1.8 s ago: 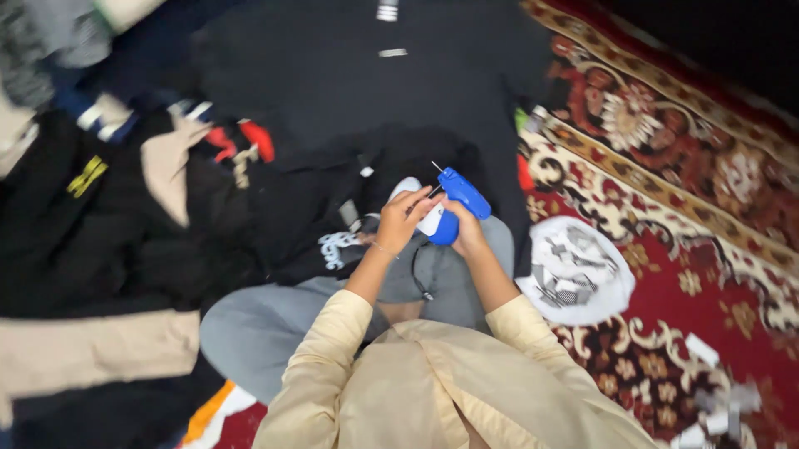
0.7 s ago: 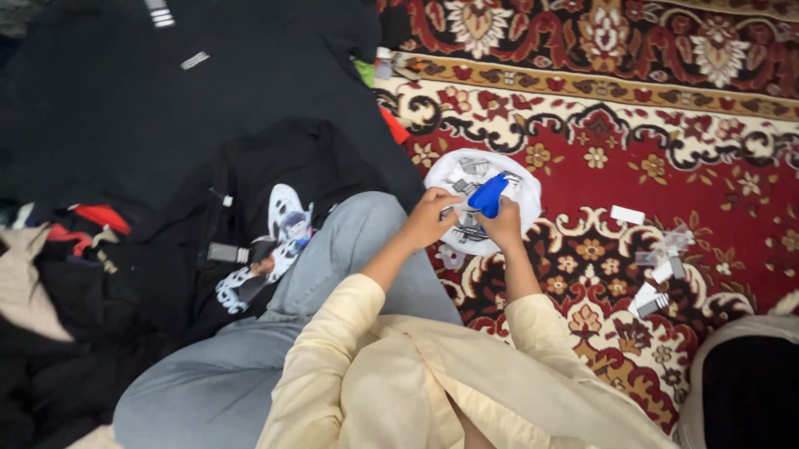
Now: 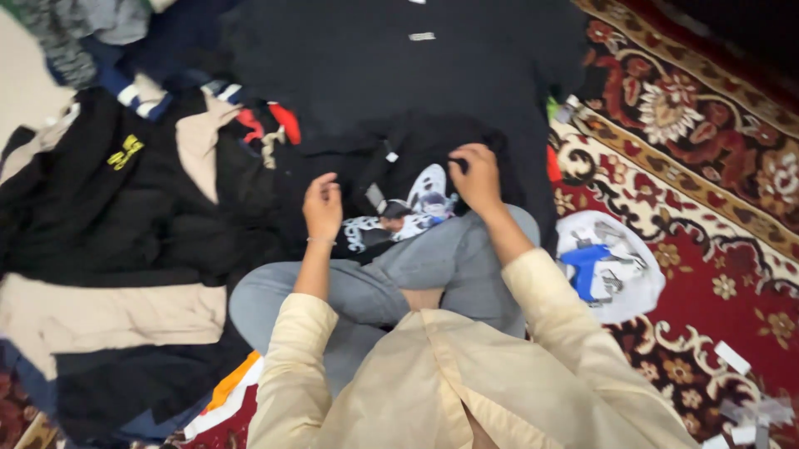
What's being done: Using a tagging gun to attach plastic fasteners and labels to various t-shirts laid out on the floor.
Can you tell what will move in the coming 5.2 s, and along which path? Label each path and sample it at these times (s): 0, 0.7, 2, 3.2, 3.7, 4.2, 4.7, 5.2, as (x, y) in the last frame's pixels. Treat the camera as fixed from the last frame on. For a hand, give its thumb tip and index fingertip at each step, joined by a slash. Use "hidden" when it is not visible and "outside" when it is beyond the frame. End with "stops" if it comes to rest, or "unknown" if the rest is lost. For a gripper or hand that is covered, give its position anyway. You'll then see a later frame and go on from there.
black t-shirt with butterfly and portraits print: (397, 206) (399, 204) (402, 199) (414, 204) (414, 204) (429, 196) (439, 162) (425, 149)
left hand: (335, 189)/(335, 176) (371, 196)/(369, 190) (303, 177)/(289, 174) (391, 218)/(381, 218) (341, 179)/(338, 186) (352, 151)/(349, 140) (338, 43)/(331, 42) outside
right hand: (454, 165)/(454, 159) (368, 172)/(369, 169) (424, 143)/(414, 123) (434, 134)/(425, 117) (466, 112)/(467, 108) (543, 92)/(537, 77) (569, 23)/(573, 16) outside

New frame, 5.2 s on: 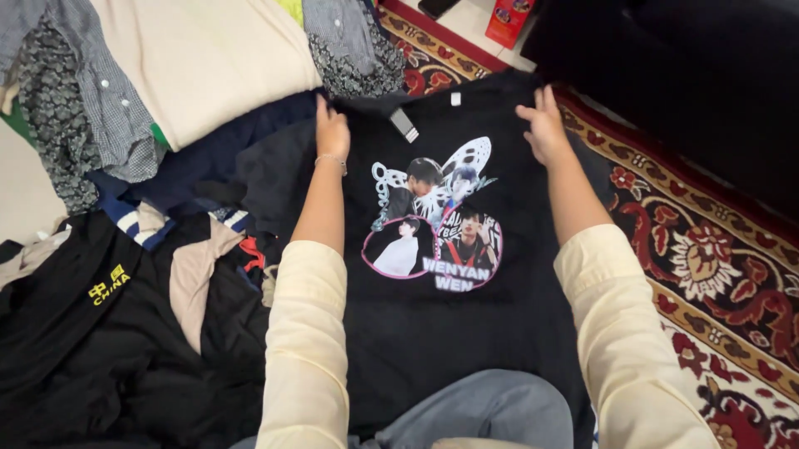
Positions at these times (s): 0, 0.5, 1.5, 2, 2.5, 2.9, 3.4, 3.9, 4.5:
black t-shirt with butterfly and portraits print: (439, 256) (432, 243) (439, 236) (433, 245) (433, 231) (434, 234) (437, 222) (430, 224) (437, 229)
left hand: (339, 117)/(316, 96) (316, 181)/(297, 173) (353, 186)/(350, 192) (331, 249)/(318, 235) (331, 261)/(315, 258) (335, 289)/(321, 286) (344, 301)/(343, 292) (323, 276)/(322, 278) (279, 205)/(271, 205)
right hand: (518, 106)/(551, 89) (514, 178)/(527, 163) (562, 170)/(557, 156) (509, 253)/(515, 248) (513, 255)/(527, 248) (535, 283)/(543, 272) (531, 290)/(535, 262) (508, 273)/(514, 249) (422, 297)/(417, 245)

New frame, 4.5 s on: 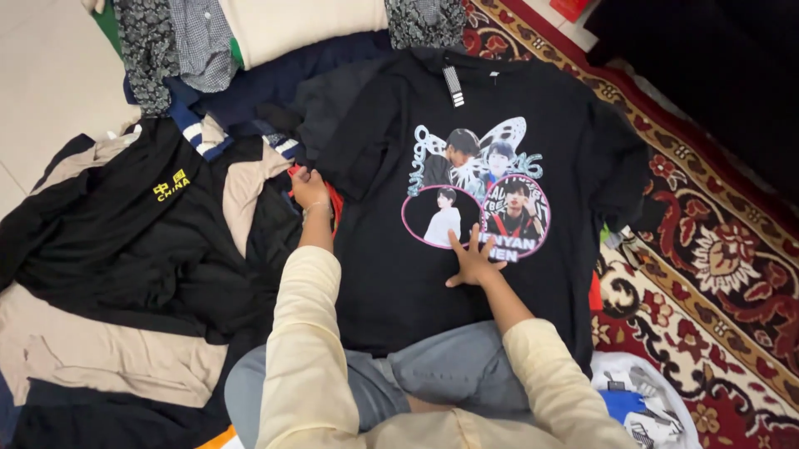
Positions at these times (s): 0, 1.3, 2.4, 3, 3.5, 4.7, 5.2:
blue tagging gun: (621, 404) (621, 404) (621, 404) (678, 403) (705, 421) outside (751, 412)
left hand: (314, 168)/(305, 167) (437, 245)/(432, 214) (401, 284)/(388, 260) (386, 287)/(380, 263) (505, 302)/(519, 280) (634, 406)/(630, 392) (643, 380)/(615, 367)
right hand: (449, 286)/(452, 232) (450, 291)/(451, 239) (566, 299)/(567, 288) (612, 393)/(629, 385) (600, 397)/(635, 393) (645, 437)/(646, 438) (670, 391)/(674, 383)

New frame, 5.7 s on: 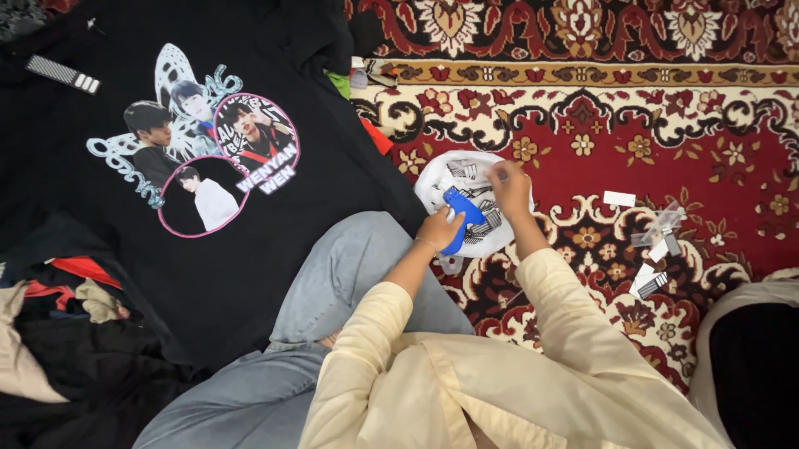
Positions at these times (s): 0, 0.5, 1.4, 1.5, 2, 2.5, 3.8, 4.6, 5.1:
blue tagging gun: (462, 212) (468, 208) (467, 194) (487, 184) (480, 201) (467, 210) (464, 215) stops
clear plastic fastener strip: (502, 175) (496, 169) (459, 181) (455, 182) (435, 189) (438, 185) (435, 189) stops
left hand: (465, 213)/(452, 213) (475, 211)/(461, 215) (448, 185)/(455, 192) (445, 188)/(457, 194) (442, 189)/(436, 176) (450, 189)/(441, 183) (452, 192)/(443, 188) (464, 193)/(450, 184) (461, 193)/(452, 189)
right hand: (487, 174)/(492, 171) (495, 178)/(497, 174) (471, 208)/(463, 204) (484, 199)/(476, 198) (462, 217)/(479, 196) (453, 230)/(457, 209) (455, 231)/(458, 209) (460, 232)/(460, 212) (462, 231)/(460, 216)

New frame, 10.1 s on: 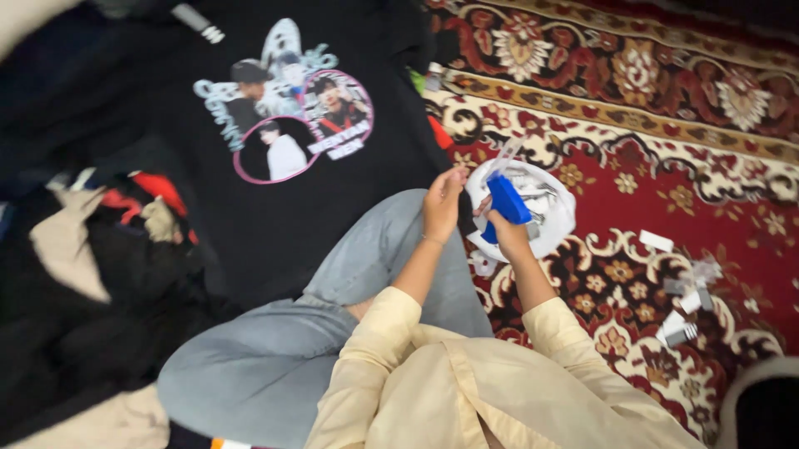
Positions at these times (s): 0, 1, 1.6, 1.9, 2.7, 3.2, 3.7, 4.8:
blue tagging gun: (504, 202) (155, 317) (143, 305) (116, 280) (156, 279) (134, 246) (122, 72) (444, 190)
clear plastic fastener strip: (504, 157) (84, 299) (79, 299) (43, 249) (89, 265) (69, 212) hidden (405, 156)
black t-shirt with yellow CHINA lettering: (62, 343) (62, 343) (80, 326) (68, 347) (124, 352) (116, 341) (74, 236) (307, 258)
left hand: (457, 174)/(462, 168) (116, 433)/(108, 421) (97, 382)/(107, 392) (85, 435)/(78, 431) outside outside outside (175, 368)/(157, 358)
right hand: (484, 211)/(485, 201) (139, 348)/(133, 320) (134, 324)/(129, 312) (110, 298)/(91, 294) (152, 298)/(141, 287) (124, 255)/(108, 252) (120, 91)/(75, 60) (426, 208)/(429, 188)

